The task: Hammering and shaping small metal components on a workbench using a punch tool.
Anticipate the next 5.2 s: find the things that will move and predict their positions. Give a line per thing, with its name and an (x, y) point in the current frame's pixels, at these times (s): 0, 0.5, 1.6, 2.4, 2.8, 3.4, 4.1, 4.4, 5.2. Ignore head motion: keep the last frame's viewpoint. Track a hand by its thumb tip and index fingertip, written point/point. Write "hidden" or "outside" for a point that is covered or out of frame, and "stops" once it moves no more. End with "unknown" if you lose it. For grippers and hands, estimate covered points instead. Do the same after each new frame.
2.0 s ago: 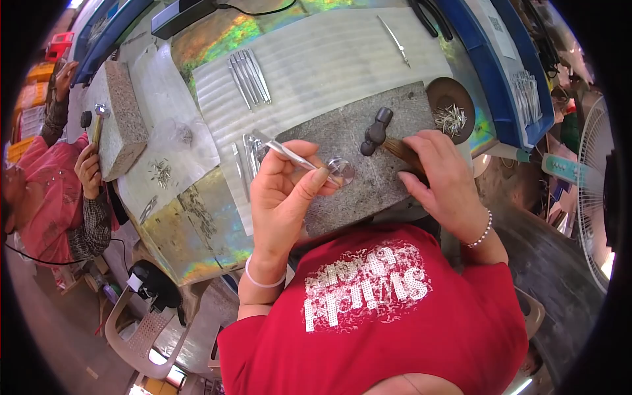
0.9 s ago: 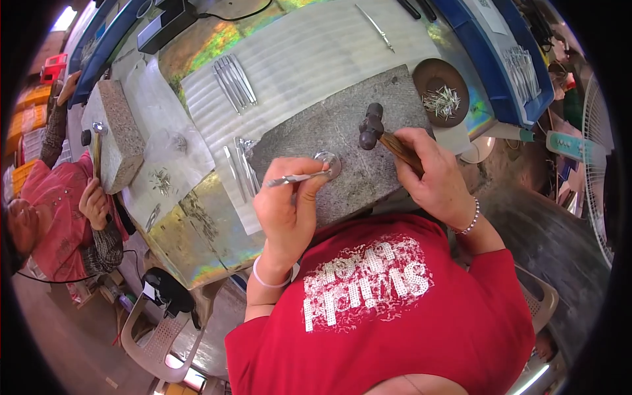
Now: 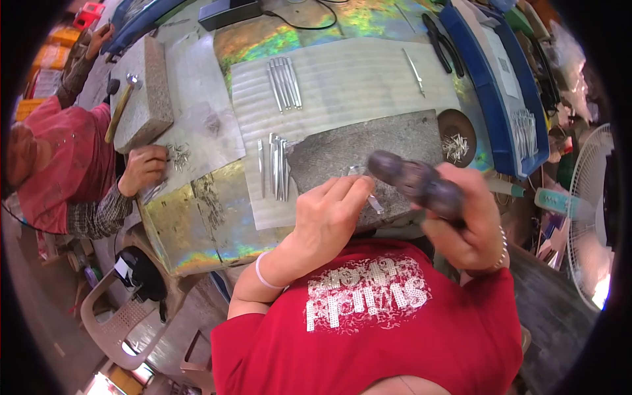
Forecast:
ball-peen hammer with wooden handle: (427, 192) (429, 232) (498, 272) (412, 157) stops
silver metal tweezers: (371, 198) (372, 195) (373, 189) (326, 160) (353, 155) (354, 164) (394, 193) (396, 198) (408, 206)
slim pointed silver tool: (414, 72) (414, 72) (414, 72) (414, 72) (414, 72) (431, 79) (409, 189) (409, 193) (417, 183)
left hand: (356, 199)/(366, 186) (357, 195)/(368, 185) (358, 194)/(368, 186) (331, 162)/(346, 164) (369, 169)/(364, 140) (365, 175)/(368, 157) (387, 206)/(387, 193) (390, 212)/(390, 201) (419, 196)/(408, 189)
right hand: (420, 223)/(424, 188) (439, 253)/(438, 220) (464, 281)/(469, 243) (425, 183)/(424, 151) (432, 98)/(435, 86) (428, 75)/(425, 67) (403, 197)/(409, 186) (399, 204)/(408, 191) (418, 154)/(426, 167)

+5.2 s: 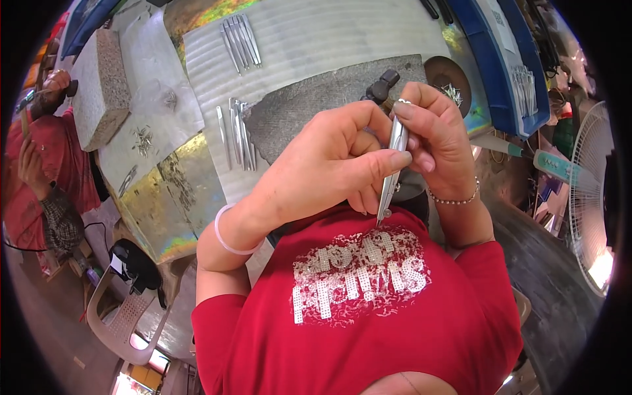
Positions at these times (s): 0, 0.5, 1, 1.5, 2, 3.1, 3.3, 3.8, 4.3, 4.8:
silver metal tweezers: (391, 170) (404, 187) (386, 195) (306, 159) (341, 147) (346, 174) (345, 169) (246, 131) (223, 52) (233, 47)
slim pointed silver tool: (402, 140) (419, 159) (402, 169) (433, 32) (404, 23) stops
left hand: (403, 156)/(390, 148) (422, 184)/(401, 172) (400, 191)/(388, 179) (310, 154)/(299, 138) (318, 146)/(317, 142) (345, 183)/(345, 171) (342, 177)/(344, 166) (214, 125)/(233, 115) (219, 44)/(219, 36) (219, 51)/(207, 43)
right hand: (401, 105)/(412, 120) (425, 130)/(427, 142) (409, 138)/(411, 150) outside/(418, 4) (380, 163)/(364, 128) (341, 151)/(341, 145) (336, 143)/(339, 140) (327, 170)/(318, 141) (373, 160)/(371, 150) (394, 145)/(396, 131)

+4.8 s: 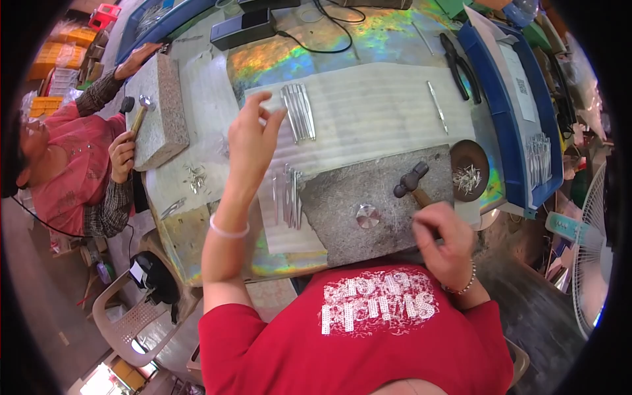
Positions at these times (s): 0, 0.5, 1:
ball-peen hammer with wooden handle: (422, 198) (431, 203) (468, 164)
silver metal tweezers: (275, 199) (294, 211) (322, 227)
left hand: (279, 117)/(269, 105) (264, 197)/(261, 174) (319, 226)/(315, 215)
right hand: (416, 227)/(420, 217) (440, 222)/(442, 196) (467, 174)/(474, 170)

